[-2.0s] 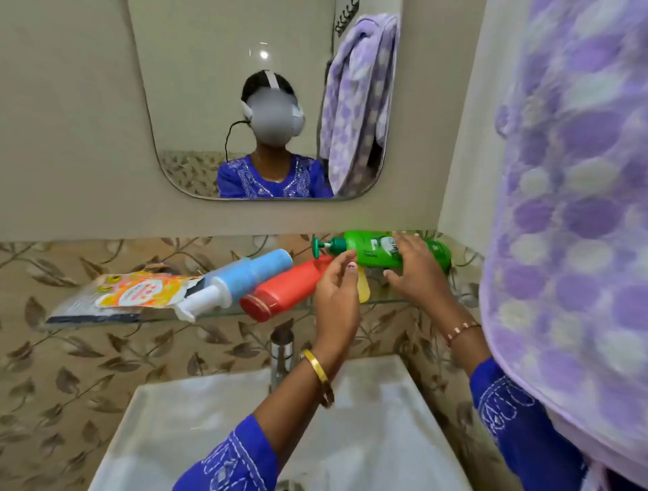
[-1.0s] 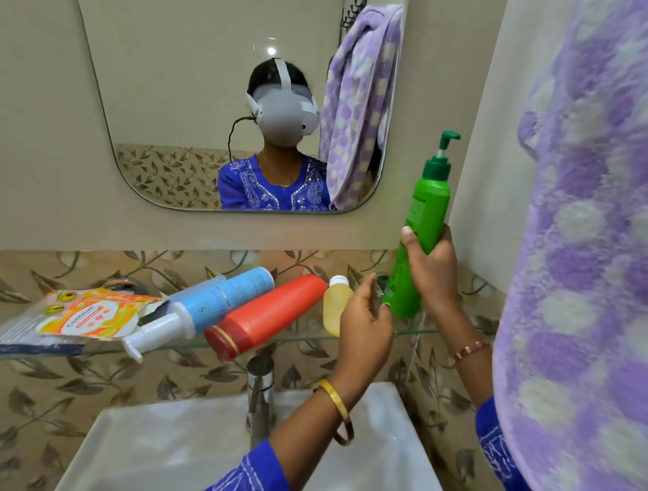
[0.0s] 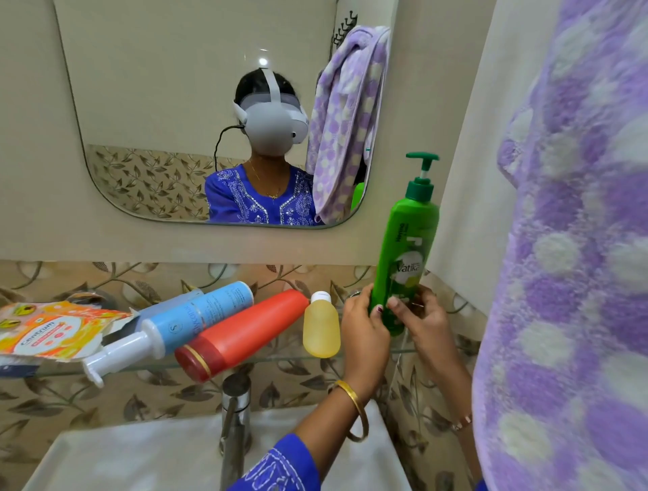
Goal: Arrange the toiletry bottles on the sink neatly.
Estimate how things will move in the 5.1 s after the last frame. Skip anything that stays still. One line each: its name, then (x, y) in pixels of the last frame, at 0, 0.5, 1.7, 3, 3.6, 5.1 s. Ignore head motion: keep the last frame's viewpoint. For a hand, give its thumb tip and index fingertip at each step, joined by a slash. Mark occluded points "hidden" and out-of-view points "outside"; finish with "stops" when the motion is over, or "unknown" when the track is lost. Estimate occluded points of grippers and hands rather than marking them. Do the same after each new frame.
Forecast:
small yellow squeeze bottle: (321, 326) (321, 326) (321, 330) (352, 285) stops
red shampoo bottle: (244, 333) (244, 333) (244, 333) (244, 333) (244, 333) (300, 263)
left hand: (374, 305)/(374, 279) (380, 309)/(379, 275) (295, 315)/(312, 295) (341, 322)/(342, 289) (321, 325)/(332, 300) (270, 298)/(283, 285)
right hand: (390, 298)/(400, 282) (400, 308)/(413, 287) (324, 365)/(316, 327) (352, 309)/(357, 307) (347, 336)/(358, 309) (300, 250)/(301, 241)

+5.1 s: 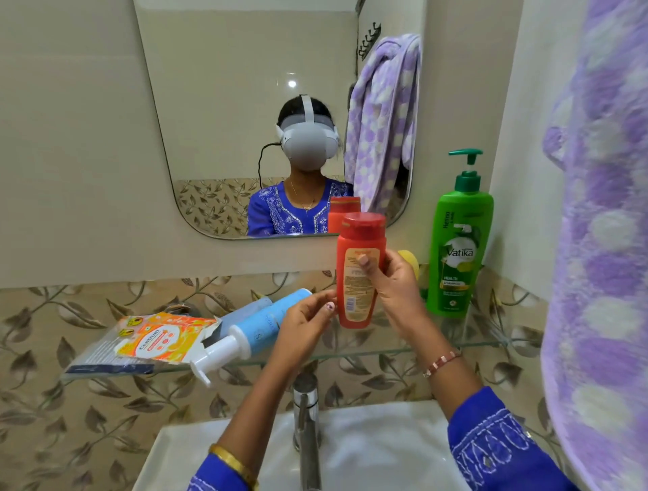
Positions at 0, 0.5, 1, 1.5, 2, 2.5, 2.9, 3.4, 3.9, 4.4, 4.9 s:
light blue bottle with white pump: (257, 331) (257, 331) (257, 331) (257, 331) (275, 335) (263, 344) (308, 293) (305, 288) (312, 277) (315, 275) (304, 274)
left hand: (333, 305)/(344, 292) (347, 309)/(348, 289) (349, 305)/(352, 295) (350, 307)/(353, 300) (268, 295)/(281, 282) (183, 308)/(199, 295) (225, 308)/(240, 299) (292, 321)/(294, 302) (305, 322)/(296, 291) (301, 328)/(301, 298) (271, 337)/(279, 315)
right hand: (358, 258)/(358, 250) (364, 305)/(360, 289) (369, 309)/(375, 301) (376, 310)/(381, 315) (299, 344)/(283, 312) (280, 354)/(268, 316) (294, 313)/(303, 286) (302, 322)/(307, 292) (320, 319)/(328, 299) (320, 327)/(330, 307) (314, 353)/(310, 340)

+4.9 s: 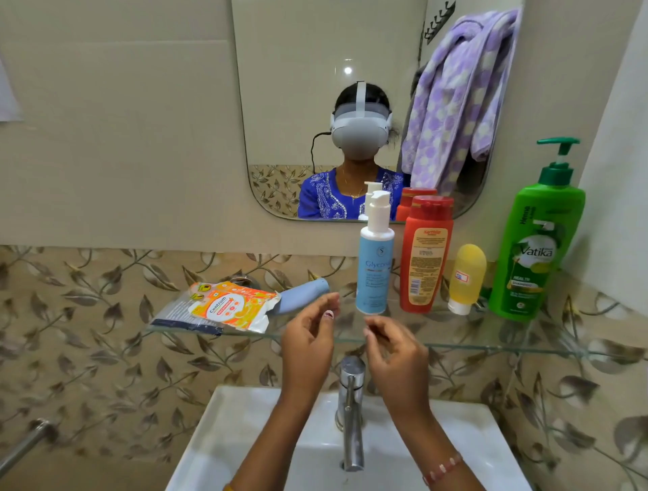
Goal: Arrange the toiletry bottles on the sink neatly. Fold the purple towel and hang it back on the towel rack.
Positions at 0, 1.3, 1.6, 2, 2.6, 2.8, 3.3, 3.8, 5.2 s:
small grey-blue squeeze bottle: (301, 296) (331, 289) (333, 286) (330, 277) (335, 278) (335, 277) (334, 281) (340, 274) (340, 274)
left hand: (328, 311)/(337, 291) (303, 302)/(312, 287) (313, 301)/(319, 286) (325, 298)/(323, 274) (319, 305)/(325, 286) (316, 304)/(320, 287) (310, 315)/(314, 290) (352, 312)/(369, 256) unknown
right hand: (368, 331)/(365, 318) (325, 285)/(329, 291) (333, 301)/(337, 294) (333, 296)/(335, 292) (339, 300)/(342, 291) (336, 299)/(343, 286) (330, 322)/(334, 310) (437, 309)/(444, 274) unknown

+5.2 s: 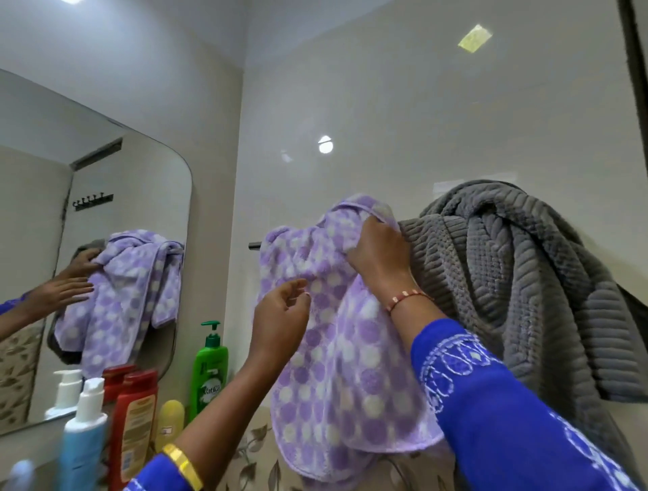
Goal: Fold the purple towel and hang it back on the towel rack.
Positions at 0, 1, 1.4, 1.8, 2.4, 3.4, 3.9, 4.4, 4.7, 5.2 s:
purple and white polka-dot towel: (344, 339) (341, 382) outside outside outside outside outside outside outside outside
left hand: (304, 290)/(307, 278) (355, 321)/(347, 306) (429, 440)/(424, 426) outside outside outside outside outside outside outside
right hand: (356, 237)/(366, 228) (340, 337)/(372, 291) (440, 460)/(450, 406) outside outside outside outside outside outside outside

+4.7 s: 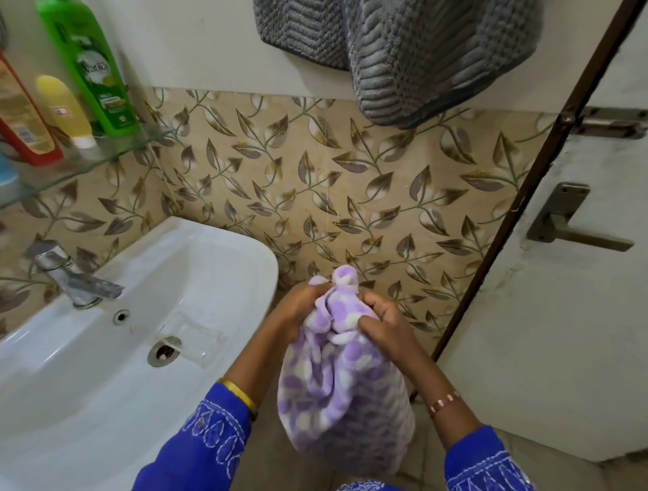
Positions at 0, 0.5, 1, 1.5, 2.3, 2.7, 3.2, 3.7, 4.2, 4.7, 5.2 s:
purple and white polka-dot towel: (342, 370) (331, 349) (335, 322) (358, 345) (317, 340) (351, 369) (363, 346) (358, 356) (354, 352) (354, 351) (369, 371)
left hand: (339, 278)/(326, 281) (341, 252)/(350, 253) (228, 217)/(242, 223) (341, 249)/(358, 253) (256, 222)/(263, 228) (343, 257)/(368, 271) (298, 200)/(309, 236) (341, 230)/(364, 251) (324, 236)/(334, 213) (274, 218)/(295, 236) (359, 263)/(373, 299)
right hand: (355, 318)/(340, 308) (360, 273)/(358, 236) (403, 253)/(400, 236) (376, 263)/(365, 246) (364, 311)/(386, 324) (341, 274)/(346, 277) (405, 294)/(412, 299) (359, 282)/(368, 258) (371, 251)/(383, 270) (377, 301)/(395, 307) (364, 285)/(360, 277)

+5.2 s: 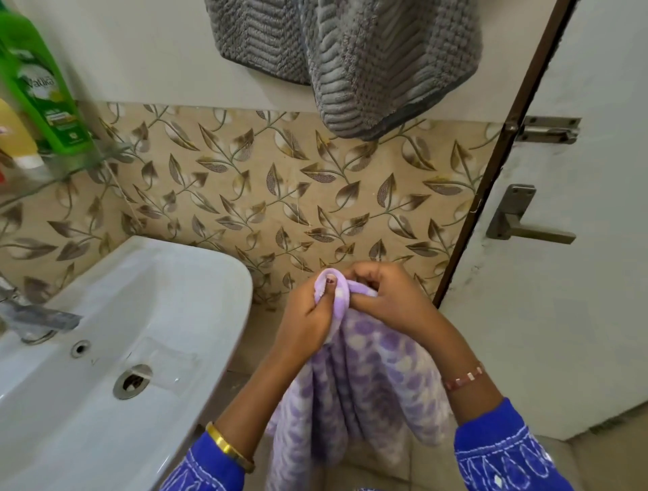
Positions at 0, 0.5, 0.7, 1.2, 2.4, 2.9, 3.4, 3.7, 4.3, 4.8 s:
purple and white polka-dot towel: (349, 380) (331, 363) (335, 378) (302, 369) (339, 404) (329, 418) (325, 430) (326, 421) (331, 409) (329, 393)
left hand: (332, 273)/(349, 307) (292, 263)/(311, 271) (323, 273)/(352, 294) (278, 261)/(298, 267) (322, 310)/(317, 326) (327, 323)/(304, 339) (316, 326)/(328, 336) (309, 333)/(324, 329) (336, 332)/(337, 315) (337, 308)/(332, 302)
right hand: (339, 294)/(334, 287) (349, 290)/(364, 302) (320, 288)/(322, 289) (351, 280)/(353, 289) (339, 304)/(338, 312) (333, 318)/(339, 325) (321, 324)/(324, 333) (311, 347)/(313, 335) (334, 320)/(338, 326) (355, 278)/(347, 282)

